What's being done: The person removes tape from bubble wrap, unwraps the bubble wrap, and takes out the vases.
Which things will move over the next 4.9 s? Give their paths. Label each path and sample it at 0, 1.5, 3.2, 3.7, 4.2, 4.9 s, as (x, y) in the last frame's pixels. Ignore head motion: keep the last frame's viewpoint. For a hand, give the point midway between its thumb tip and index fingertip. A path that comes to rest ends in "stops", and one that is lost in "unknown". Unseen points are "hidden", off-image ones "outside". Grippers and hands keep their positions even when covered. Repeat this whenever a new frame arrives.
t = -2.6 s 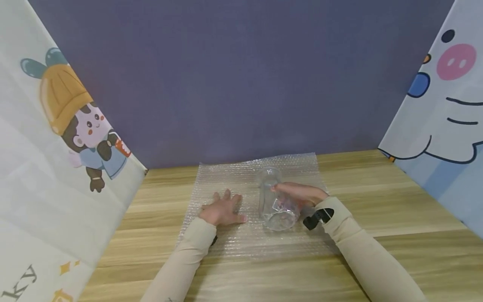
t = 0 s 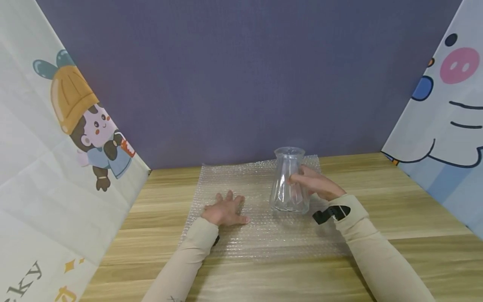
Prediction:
clear glass vase: (290, 184) (294, 179) (301, 173) (303, 170) (305, 169) (310, 164)
right hand: (293, 176) (297, 172) (301, 164) (303, 164) (306, 163) (312, 161)

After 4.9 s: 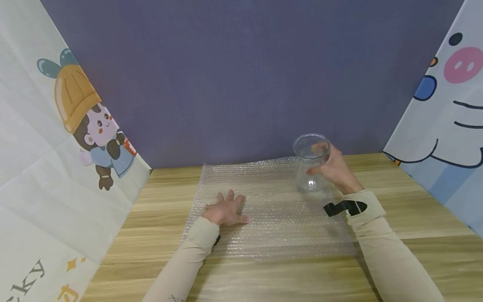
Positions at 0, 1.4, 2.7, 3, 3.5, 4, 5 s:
clear glass vase: (312, 164) (327, 156) (340, 155) (342, 156) (345, 158) (346, 160) (349, 161)
right hand: (314, 161) (328, 150) (342, 153) (345, 154) (348, 155) (348, 157) (352, 156)

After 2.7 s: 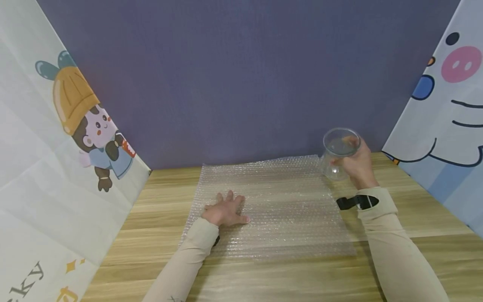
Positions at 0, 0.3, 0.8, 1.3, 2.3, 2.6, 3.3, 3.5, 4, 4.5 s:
clear glass vase: (339, 154) (341, 156) (343, 158) stops
right hand: (341, 153) (344, 153) (347, 155) (347, 157) (351, 155) (351, 155) (352, 150) (352, 151) stops

